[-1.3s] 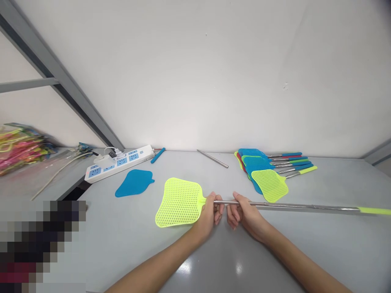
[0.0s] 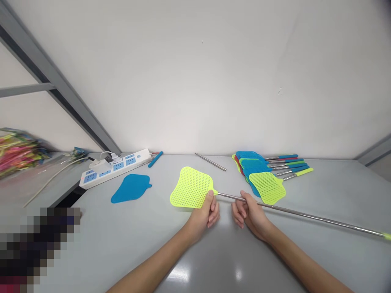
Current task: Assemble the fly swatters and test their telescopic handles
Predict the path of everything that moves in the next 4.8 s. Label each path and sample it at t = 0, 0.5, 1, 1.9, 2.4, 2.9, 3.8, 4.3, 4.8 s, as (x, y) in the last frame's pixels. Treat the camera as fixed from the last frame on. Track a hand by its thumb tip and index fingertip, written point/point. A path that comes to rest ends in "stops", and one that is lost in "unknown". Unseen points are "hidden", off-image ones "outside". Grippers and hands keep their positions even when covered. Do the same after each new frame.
neon yellow telescopic fly swatter: (264, 205) (262, 205) (259, 205) (251, 187) stops
left hand: (211, 190)/(214, 208) (214, 194)/(217, 213) (208, 190)/(223, 198) (194, 185)/(203, 195) (195, 185)/(204, 193) stops
right hand: (241, 192)/(247, 215) (242, 192)/(246, 217) (239, 191)/(240, 216) (254, 180)/(261, 196) (257, 179)/(262, 197) (254, 180)/(261, 197) stops

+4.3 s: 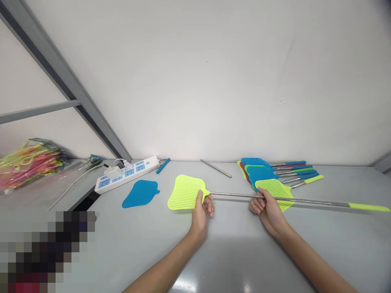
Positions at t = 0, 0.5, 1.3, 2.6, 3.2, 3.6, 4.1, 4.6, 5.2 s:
left hand: (202, 191)/(212, 200) (203, 191)/(213, 200) (203, 192)/(213, 200) (203, 190)/(212, 199) (204, 190)/(213, 199) (203, 190)/(213, 198) (203, 190)/(214, 196) (199, 188)/(209, 191) (201, 188)/(210, 190)
right hand: (259, 188)/(267, 205) (260, 188)/(267, 205) (259, 188)/(266, 204) (259, 186)/(265, 202) (259, 186)/(265, 202) (260, 186)/(265, 203) (259, 186)/(265, 203) (256, 186)/(257, 201) (251, 188)/(262, 199)

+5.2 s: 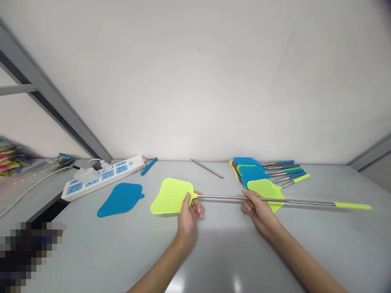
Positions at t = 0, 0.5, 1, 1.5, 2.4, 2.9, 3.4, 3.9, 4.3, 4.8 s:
left hand: (191, 193)/(201, 194) (194, 194)/(201, 197) (190, 192)/(200, 195) (189, 192)/(202, 195) (194, 196)/(201, 206) (192, 195)/(202, 205) (193, 195)/(203, 204) (193, 195)/(202, 205) (193, 195)/(200, 208) (199, 198)/(202, 198)
right hand: (245, 191)/(255, 202) (254, 186)/(259, 197) (242, 193)/(242, 204) (240, 198)/(247, 207) (248, 194)/(247, 209) (250, 198)/(246, 208) (251, 197)/(246, 209) (257, 186)/(245, 206) (254, 186)/(246, 204) (267, 179)/(266, 189)

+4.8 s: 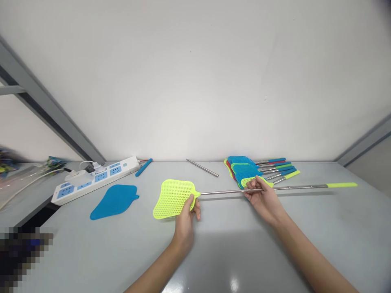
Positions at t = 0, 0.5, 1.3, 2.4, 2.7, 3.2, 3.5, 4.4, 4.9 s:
neon yellow telescopic fly swatter: (246, 190) (273, 185) (265, 195) (241, 200) (246, 203) (242, 205) (244, 205) (246, 208) (235, 200)
left hand: (194, 196)/(197, 196) (199, 195)/(205, 192) (214, 213)/(219, 211) (207, 208)/(202, 220) (212, 215)/(208, 230) (210, 218)/(209, 233) (213, 219)/(209, 236) (211, 217)/(205, 236) (204, 209)/(201, 223)
right hand: (259, 176)/(258, 185) (283, 170)/(288, 173) (286, 175)/(296, 185) (263, 184)/(268, 199) (266, 182)/(272, 199) (264, 185)/(267, 201) (265, 184)/(269, 202) (265, 187)/(270, 205) (259, 187)/(266, 195)

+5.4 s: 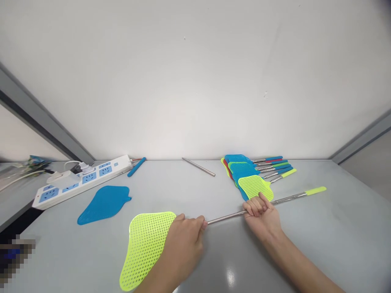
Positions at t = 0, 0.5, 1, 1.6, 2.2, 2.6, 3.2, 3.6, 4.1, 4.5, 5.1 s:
neon yellow telescopic fly swatter: (235, 215) (237, 219) (236, 222) (241, 220) (243, 217) (242, 215) (241, 215) (241, 215) (240, 215) (244, 217) (243, 214)
left hand: (203, 222)/(199, 241) (202, 223)/(200, 243) (206, 224)/(203, 244) (209, 223)/(207, 240) (213, 219)/(209, 233) stops
right hand: (258, 194)/(266, 211) (258, 198)/(261, 218) (255, 201)/(255, 221) (251, 201)/(253, 221) (256, 200)/(255, 215) (254, 200)/(255, 215) (254, 198)/(254, 213) (254, 198)/(255, 213) (252, 198)/(255, 213) (252, 199)/(257, 216) (253, 196)/(256, 211)

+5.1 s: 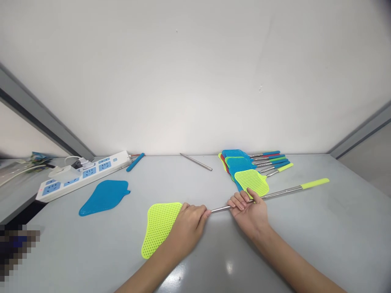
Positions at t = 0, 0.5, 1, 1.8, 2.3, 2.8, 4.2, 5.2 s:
neon yellow telescopic fly swatter: (236, 205) (231, 200) (231, 203) (233, 200) (235, 199) (239, 197) (241, 201) (234, 203)
left hand: (209, 212)/(205, 225) (206, 209)/(203, 219) (207, 215)/(201, 227) (205, 212)/(201, 215) (204, 213)/(198, 215) (203, 212)/(197, 214) (207, 218)/(205, 231) (200, 214)/(195, 229)
right hand: (247, 188)/(250, 202) (253, 184)/(257, 190) (252, 186)/(258, 196) (256, 183)/(265, 190) (255, 183)/(265, 189) (257, 182)/(267, 188) (261, 178)/(271, 190) (257, 185)/(262, 200)

